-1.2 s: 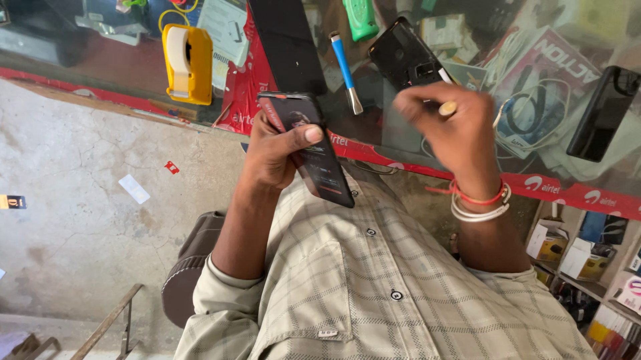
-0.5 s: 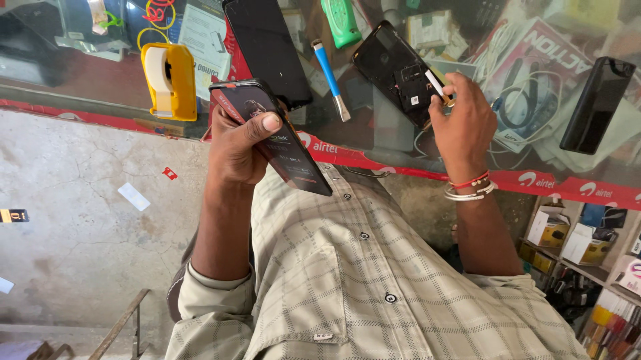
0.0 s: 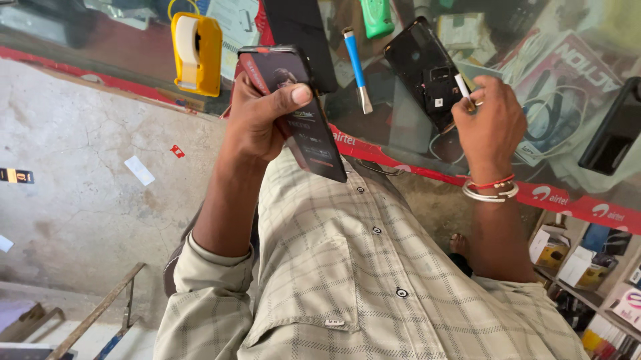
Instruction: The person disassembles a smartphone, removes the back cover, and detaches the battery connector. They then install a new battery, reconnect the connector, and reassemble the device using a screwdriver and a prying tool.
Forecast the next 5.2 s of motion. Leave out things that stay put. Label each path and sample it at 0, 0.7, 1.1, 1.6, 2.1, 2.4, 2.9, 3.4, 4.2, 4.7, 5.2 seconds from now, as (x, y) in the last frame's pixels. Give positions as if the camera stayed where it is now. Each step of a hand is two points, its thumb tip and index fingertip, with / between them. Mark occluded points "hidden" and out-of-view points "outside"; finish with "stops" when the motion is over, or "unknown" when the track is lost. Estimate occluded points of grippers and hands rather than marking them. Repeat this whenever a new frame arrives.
Tecno smartphone with open back: (295, 112) (326, 115) (330, 117) (323, 125) (327, 114) (325, 114) (327, 115) (354, 151) (417, 182) (486, 201) (469, 218)
gold precision screwdriver: (478, 103) (492, 343) (398, 283) (375, 293) (354, 281) (346, 290) (360, 262) (466, 169) (410, 221) (454, 252) (436, 265)
cigarette: (464, 89) outside outside hidden hidden hidden hidden hidden hidden hidden hidden
left hand: (305, 88)/(292, 72) (303, 85)/(314, 85) (306, 87)/(318, 86) (321, 93)/(325, 90) (337, 87)/(337, 72) (334, 86)/(335, 68) (333, 86)/(334, 70) (323, 141)/(341, 139) (490, 126)/(467, 180) (530, 162)/(506, 183) (459, 218)/(458, 214)
right hand: (468, 100)/(480, 83) outside/(425, 346) outside outside/(364, 358) outside outside (347, 357)/(350, 347) (423, 162)/(424, 140) (392, 226)/(378, 214) (459, 232)/(440, 229) (454, 252)/(443, 244)

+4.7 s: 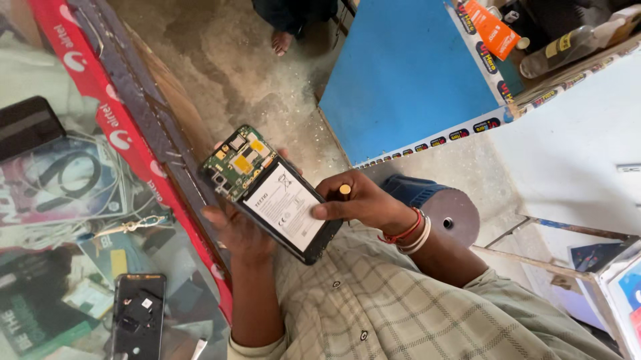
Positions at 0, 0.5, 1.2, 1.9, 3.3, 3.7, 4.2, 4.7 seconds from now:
Tecno smartphone with open back: (272, 195) (308, 142) (278, 147) (289, 124) (312, 160) (317, 155) (325, 139) (328, 137)
gold precision screwdriver: (345, 191) (373, 168) (347, 71) outside (285, 75) (227, 32) (255, 111) (261, 98)
black plastic motherboard cover: (139, 310) (139, 310) (139, 310) (139, 310) (139, 310) (230, 112) (294, 168) (297, 156)
left hand: (209, 209)/(247, 156) (311, 154)/(310, 140) (291, 153)/(282, 138) (307, 125)/(291, 117) (322, 153)/(298, 163) (322, 151)/(303, 155) (317, 173)/(323, 143) (316, 168)/(325, 141)
right hand: (315, 215)/(320, 218) (352, 161)/(347, 159) outside outside (261, 87)/(271, 81) (238, 89)/(237, 55) (284, 146)/(266, 117) (287, 136)/(270, 107)

